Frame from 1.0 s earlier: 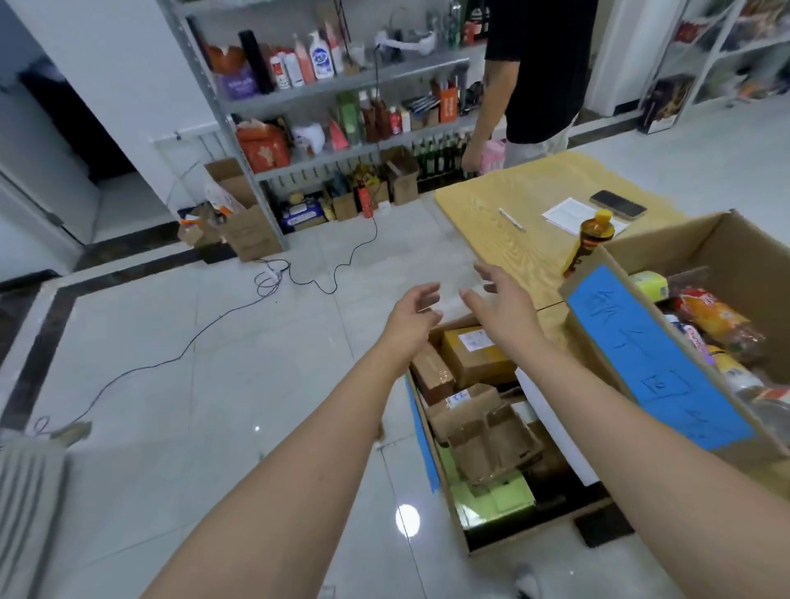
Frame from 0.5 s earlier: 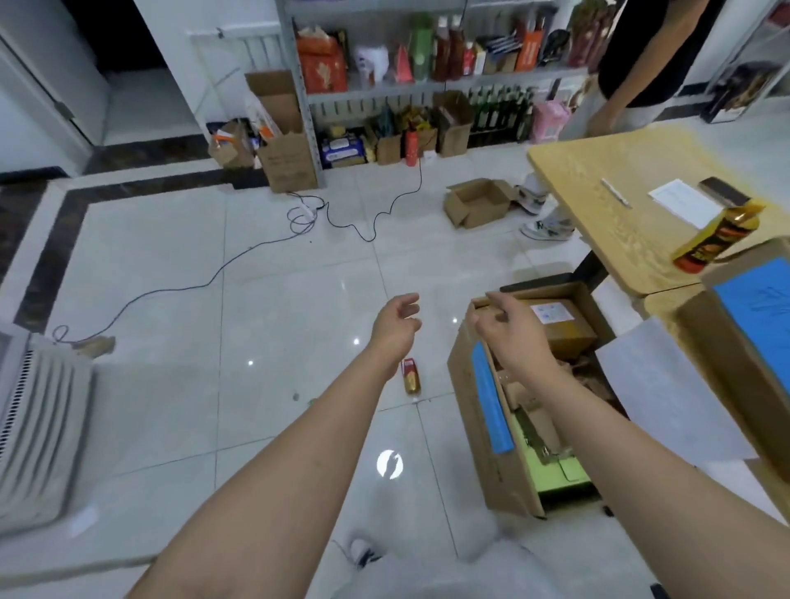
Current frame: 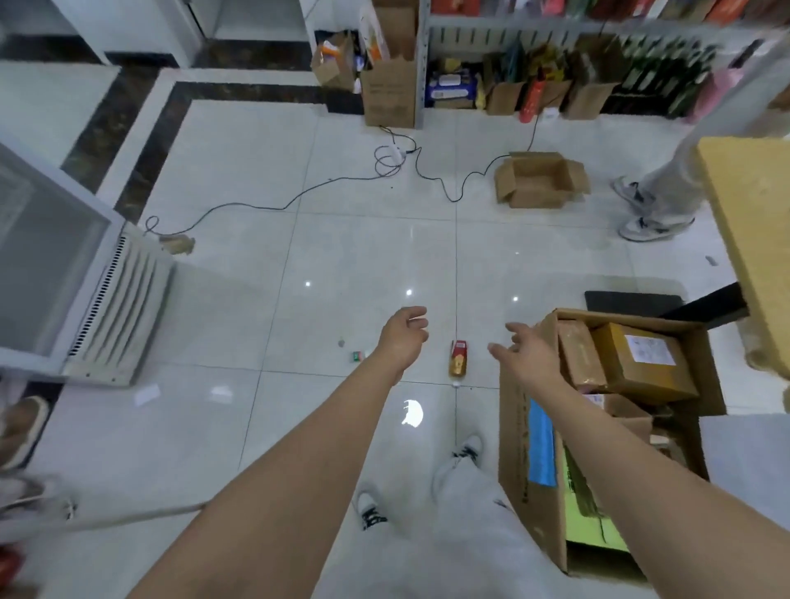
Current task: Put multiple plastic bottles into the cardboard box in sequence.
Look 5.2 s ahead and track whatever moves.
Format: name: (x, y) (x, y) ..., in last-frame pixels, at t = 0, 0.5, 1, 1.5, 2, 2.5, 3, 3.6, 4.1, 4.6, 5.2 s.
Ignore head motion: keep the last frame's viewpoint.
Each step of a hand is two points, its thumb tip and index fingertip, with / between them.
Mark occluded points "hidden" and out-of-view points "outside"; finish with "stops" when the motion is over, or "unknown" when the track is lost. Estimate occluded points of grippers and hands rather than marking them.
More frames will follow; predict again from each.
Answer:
red and gold labeled plastic bottle: (458, 361) (458, 361) (458, 361) (457, 359) (427, 375) (494, 287) outside outside outside outside outside
left hand: (420, 335)/(425, 312) (428, 382)/(422, 368) (426, 378)/(424, 368) (432, 371)/(431, 362) (419, 373)/(414, 368) (469, 277)/(449, 268) outside/(772, 306) outside outside outside outside
right hand: (488, 344)/(507, 326) (460, 357)/(474, 349) (453, 369)/(468, 360) (449, 368)/(462, 365) (420, 386)/(424, 386) (480, 309)/(489, 303) outside outside outside outside outside

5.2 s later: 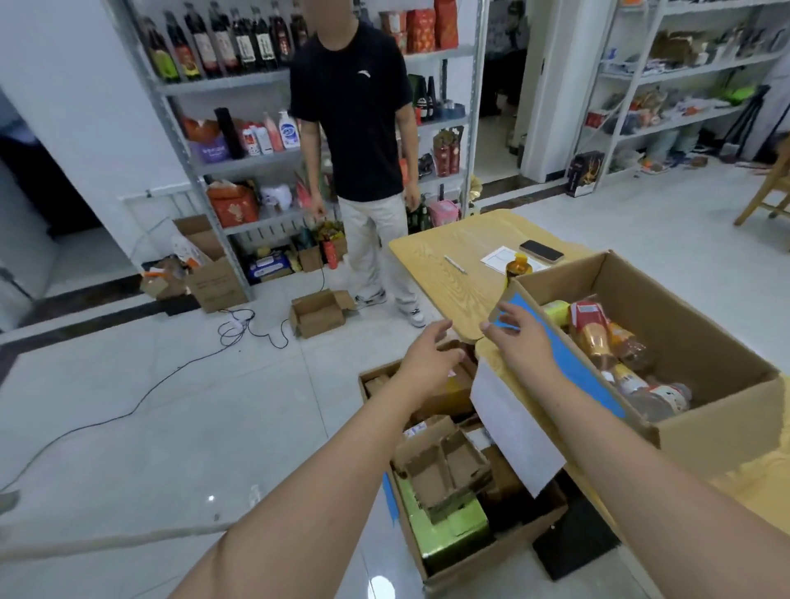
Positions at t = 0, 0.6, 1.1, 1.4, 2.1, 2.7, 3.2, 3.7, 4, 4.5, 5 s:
clear plastic bottle with white and green label: (254, 506) (254, 506) (254, 506) (254, 506) (254, 506) (248, 487) (184, 357) (326, 301) (453, 341) (594, 340) (653, 303)
left hand: (461, 347)/(450, 318) (89, 443)/(87, 413) (3, 517)/(1, 503) (73, 507)/(67, 502) (220, 527)/(217, 519) (218, 519)/(220, 510) (148, 378)/(157, 368) (285, 311)/(299, 292) (416, 360)/(420, 333) (523, 326)/(526, 305) (612, 305)/(614, 291)
right hand: (483, 319)/(497, 303) (132, 423)/(156, 395) (101, 465)/(120, 444) (152, 450)/(166, 434) (242, 508)/(251, 491) (241, 500)/(253, 485) (176, 363)/(195, 355) (308, 301)/(351, 279) (436, 341)/(480, 320) (582, 335)/(599, 329) (643, 297)/(676, 293)

